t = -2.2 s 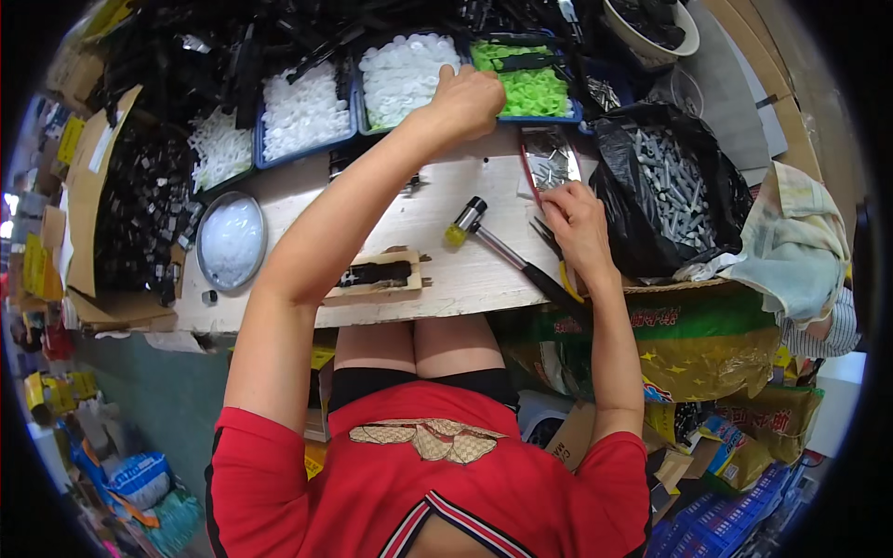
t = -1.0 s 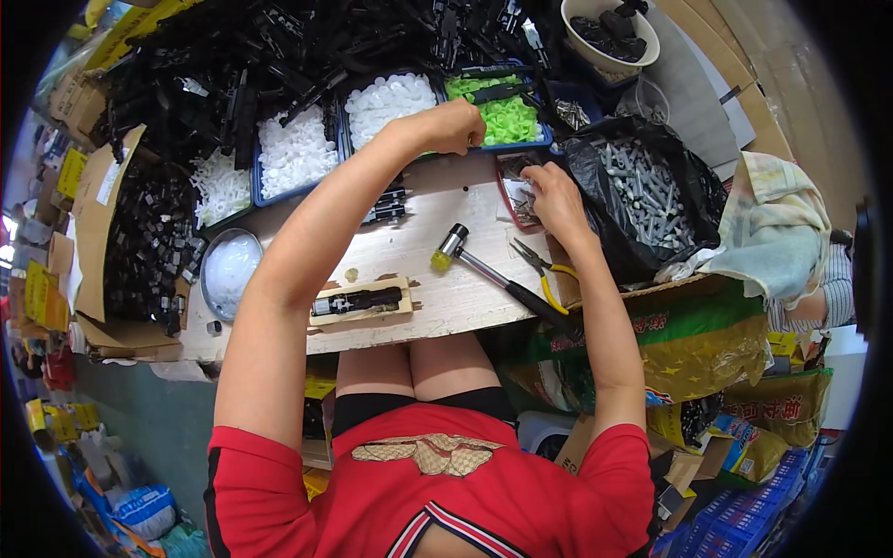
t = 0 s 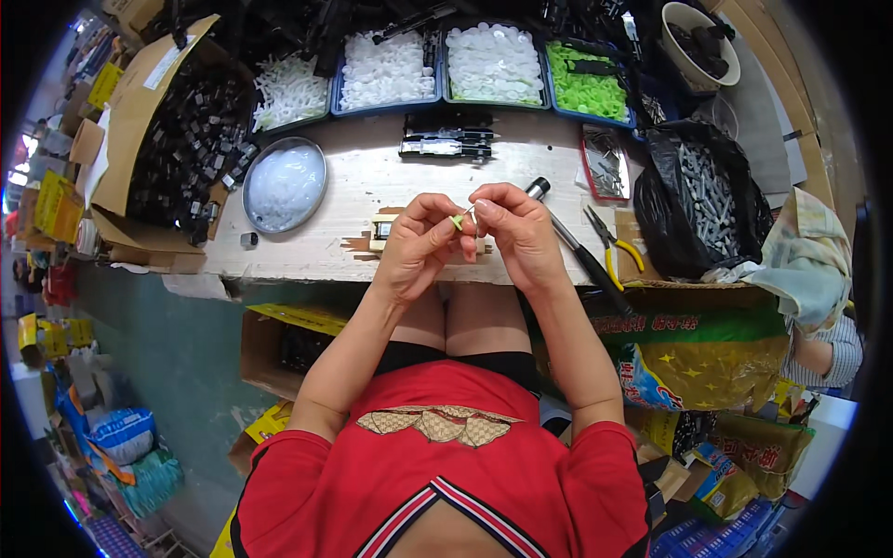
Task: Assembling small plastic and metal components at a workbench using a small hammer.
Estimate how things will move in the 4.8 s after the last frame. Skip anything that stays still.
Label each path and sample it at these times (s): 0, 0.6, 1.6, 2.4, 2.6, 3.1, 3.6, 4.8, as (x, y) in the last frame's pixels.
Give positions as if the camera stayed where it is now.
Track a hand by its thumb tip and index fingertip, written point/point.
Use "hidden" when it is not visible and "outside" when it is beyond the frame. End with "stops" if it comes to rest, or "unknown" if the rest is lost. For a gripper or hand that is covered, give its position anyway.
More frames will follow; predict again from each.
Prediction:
small green plastic part: (456, 220) (441, 221) (428, 219) (430, 227) stops
thin metal pin: (472, 211) (453, 213) (433, 221) hidden hidden hidden hidden hidden
left hand: (444, 219)/(451, 211) (434, 225)/(437, 213) (421, 223)/(423, 215) (419, 240)/(416, 234) (418, 239)/(415, 233) (422, 235)/(422, 225) (412, 239)/(409, 226) (386, 234)/(385, 226)
right hand: (481, 204)/(473, 198) (466, 206)/(459, 202) (447, 225)/(444, 215) (440, 237)/(437, 233) (439, 235)/(436, 231) (458, 282)/(466, 265) (490, 245)/(499, 229) (502, 259)/(505, 242)

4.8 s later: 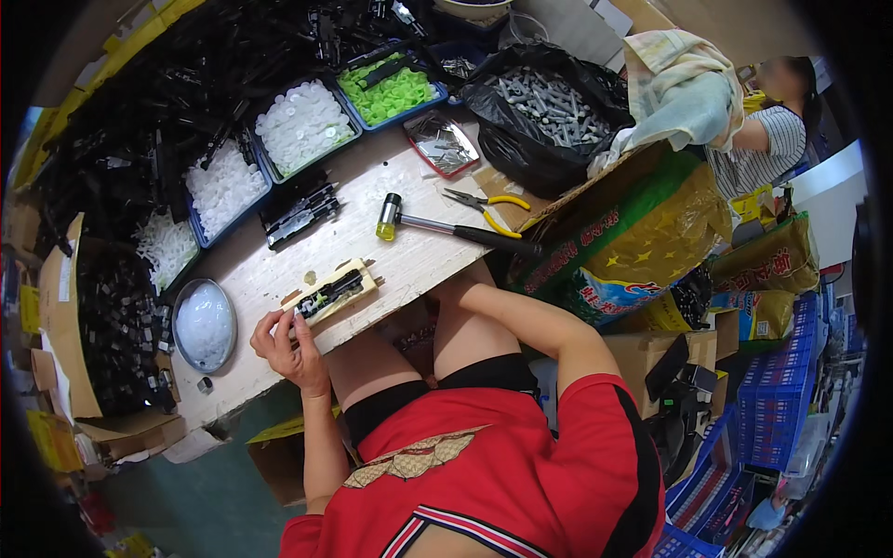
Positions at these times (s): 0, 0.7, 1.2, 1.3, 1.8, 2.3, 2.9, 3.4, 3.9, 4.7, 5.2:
white tissue: (606, 162) (606, 162) (606, 162) (606, 162) (606, 162) (607, 163) (491, 299) (519, 539) (698, 479) (639, 518) outside
left hand: (298, 318)/(293, 312) (299, 319)/(292, 312) (300, 318)/(296, 312) (299, 320)/(293, 314) (298, 320)/(291, 313) (326, 310)/(317, 302) (436, 329)/(438, 308) outside (503, 535)/(498, 538) outside (410, 546)/(428, 541)
right hand: (422, 275)/(415, 260) (431, 278)/(424, 268) (422, 292)/(418, 284) (426, 307)/(422, 299) (630, 138)/(631, 131) (616, 129)/(618, 129) (523, 225)/(514, 234) (547, 545)/(540, 553) outside (480, 544)/(461, 516) (507, 542)/(393, 509)

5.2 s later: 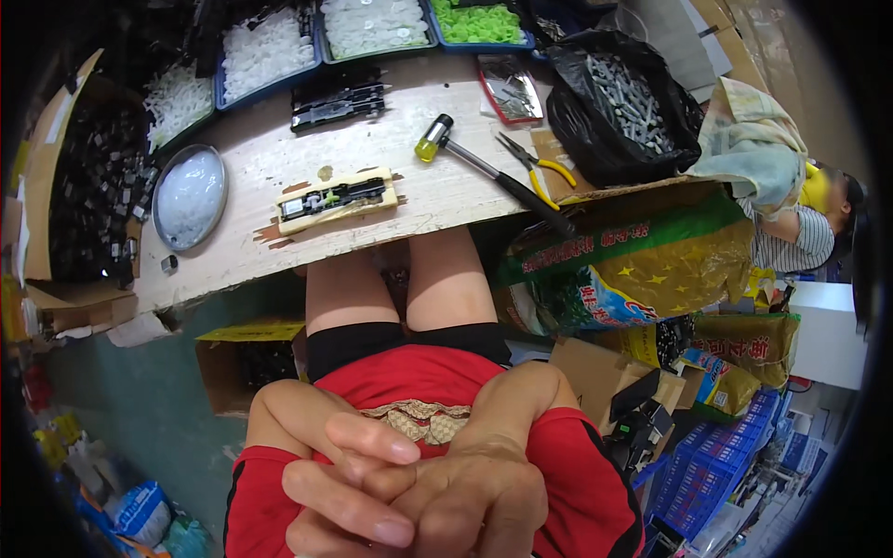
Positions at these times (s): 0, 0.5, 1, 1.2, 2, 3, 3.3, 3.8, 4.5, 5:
white tissue: outside (241, 556) (178, 527) (196, 535) outside (644, 184) (652, 181) (662, 176) (676, 171) (676, 171)
small metal motor: (169, 264) (169, 264) (169, 264) (169, 264) (169, 264) (161, 281) (160, 289) (234, 237) (253, 230) (253, 230)
left hand: (354, 507)/(373, 506) outside (139, 492)/(129, 462) (148, 470)/(133, 426) (156, 292)/(149, 285) (168, 274)/(157, 268) (167, 282)/(154, 278) (244, 243)/(234, 223) (186, 85)/(185, 78) (192, 113)/(186, 105)
right hand: (508, 540)/(389, 484) outside outside (136, 550)/outside outside (663, 169)/(661, 173) (679, 147)/(678, 152) (609, 127)/(612, 124) (622, 135)/(620, 118) (628, 142)/(634, 136)

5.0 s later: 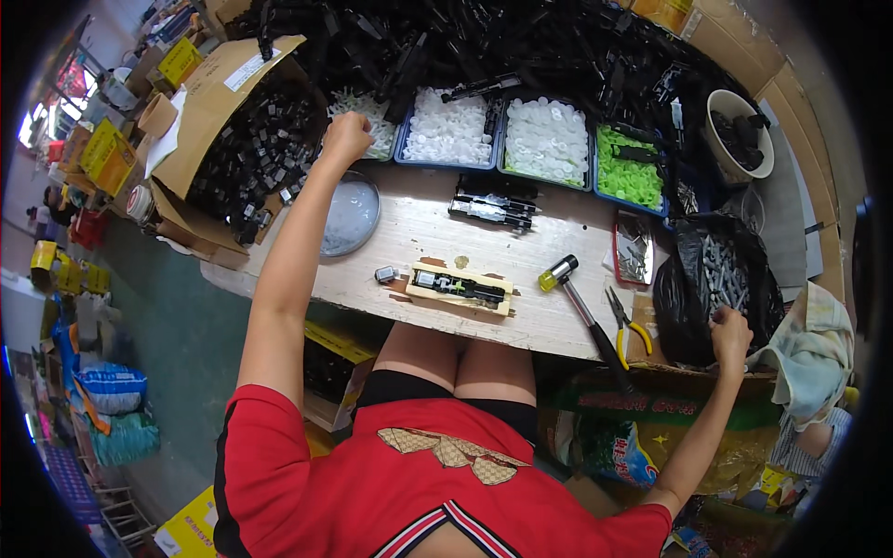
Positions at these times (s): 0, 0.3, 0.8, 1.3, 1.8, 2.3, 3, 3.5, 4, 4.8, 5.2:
white plastic gear shaft: hidden (366, 122) (319, 190) (334, 235) (371, 245) (424, 261) (448, 290) (476, 304) stops
gray plastic sleeve: hidden (724, 319) (732, 307) hidden hidden hidden (500, 299) (513, 315) (509, 314) (495, 320) (490, 315)
left hand: (368, 139)/(365, 127) (366, 130)/(364, 124) (312, 199)/(315, 188) (327, 232)/(330, 229) (334, 231)/(333, 220) (419, 264)/(417, 259) (435, 295)/(435, 287) (461, 309)/(462, 298) (462, 309)/(461, 300) stops
right hand: (714, 326)/(721, 321) (720, 324)/(726, 318) (737, 303)/(738, 300) (735, 292)/(742, 269) (627, 285)/(642, 240) (564, 296)/(567, 247) (489, 315)/(504, 255) (487, 325)/(498, 267) (484, 324)/(490, 267) (483, 333)/(482, 279) (492, 325)/(487, 297)

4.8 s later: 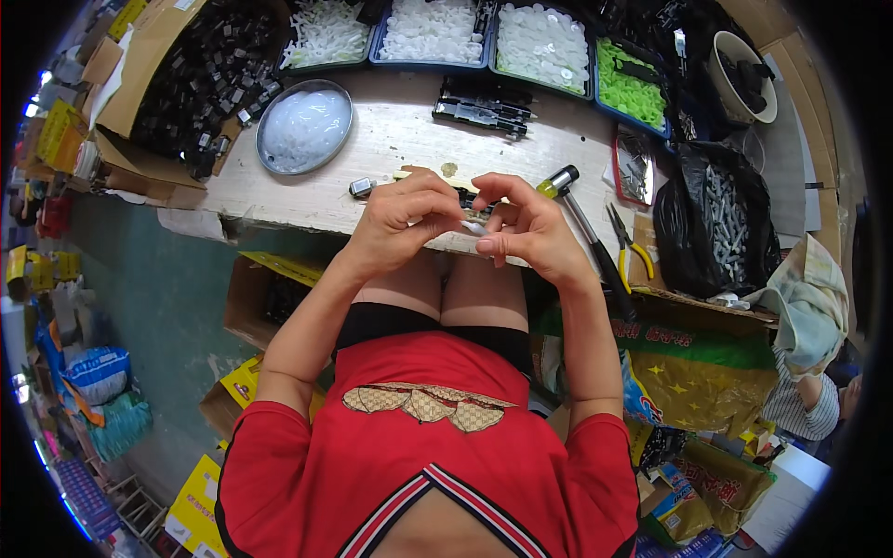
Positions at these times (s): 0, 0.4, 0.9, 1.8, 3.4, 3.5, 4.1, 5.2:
small yellow-faced hammer: (593, 240) (593, 240) (593, 240) (593, 240) (593, 240) (593, 240) (593, 240) (533, 212)
white plastic gear shaft: (472, 226) (467, 222) (466, 204) (456, 197) (431, 191) (431, 191) hidden hidden
gray plastic sleeve: (493, 233) (486, 227) (495, 212) (482, 206) (455, 195) (455, 195) hidden hidden
black plastic housing cover: (639, 71) (639, 71) (639, 71) (639, 71) (473, 167) (460, 176) (416, 189) (440, 189)
left hand: (456, 226)/(460, 218) (452, 225)/(454, 216) (442, 218)/(445, 194) (443, 206)/(444, 187) (414, 208)/(414, 176) (410, 208)/(409, 175) (407, 202)/(415, 164) (405, 203)/(454, 193)
right hand: (480, 248)/(475, 186) (489, 238)/(481, 207) (518, 221)/(511, 213) (500, 209)/(497, 206) (497, 172)/(493, 143) (479, 185)/(475, 157) (428, 206)/(423, 176) (532, 219)/(536, 198)

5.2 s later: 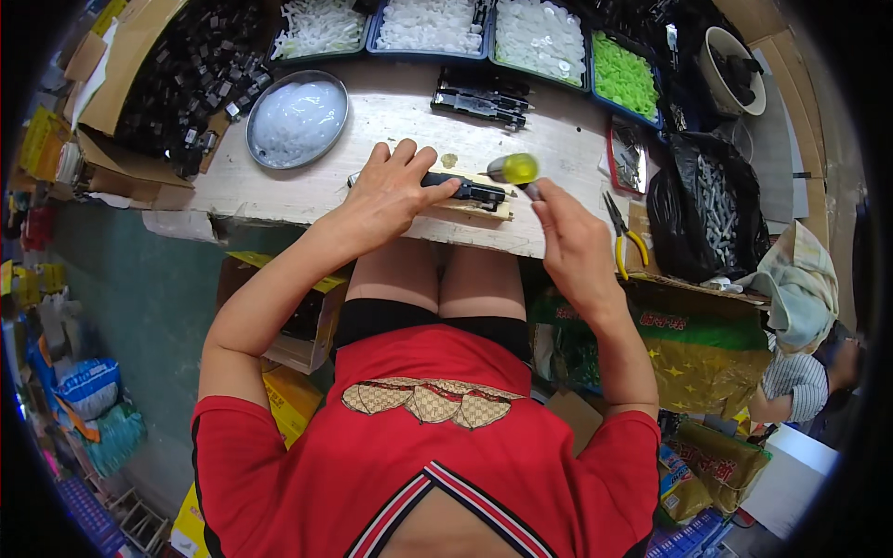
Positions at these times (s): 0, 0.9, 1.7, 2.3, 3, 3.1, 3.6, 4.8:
small yellow-faced hammer: (541, 202) (493, 205) (444, 173) (598, 226) (593, 216) stops
black gearbox housing with gears: (453, 191) (453, 191) (453, 191) (456, 192) (471, 125) stops
black plastic housing cover: (453, 184) (453, 184) (453, 184) (458, 186) (471, 120) stops
black plastic housing shell: hidden hidden hidden outside outside outside outside (426, 184)
small metal motor: hidden hidden hidden hidden hidden hidden (210, 145) (367, 170)
left hand: (406, 194)/(456, 184) (410, 185)/(444, 137) (452, 237)/(464, 206) (432, 195)/(452, 173) (434, 135)/(442, 124) (376, 128)/(379, 117) (222, 161)/(215, 149) (374, 185)/(371, 162)
right hand: (539, 209)/(542, 188) (489, 209)/(488, 191) (451, 171)/(459, 169) (575, 197)/(579, 187) (510, 27)/(499, 15) (484, 1)/outside outside (455, 200)/(436, 173)

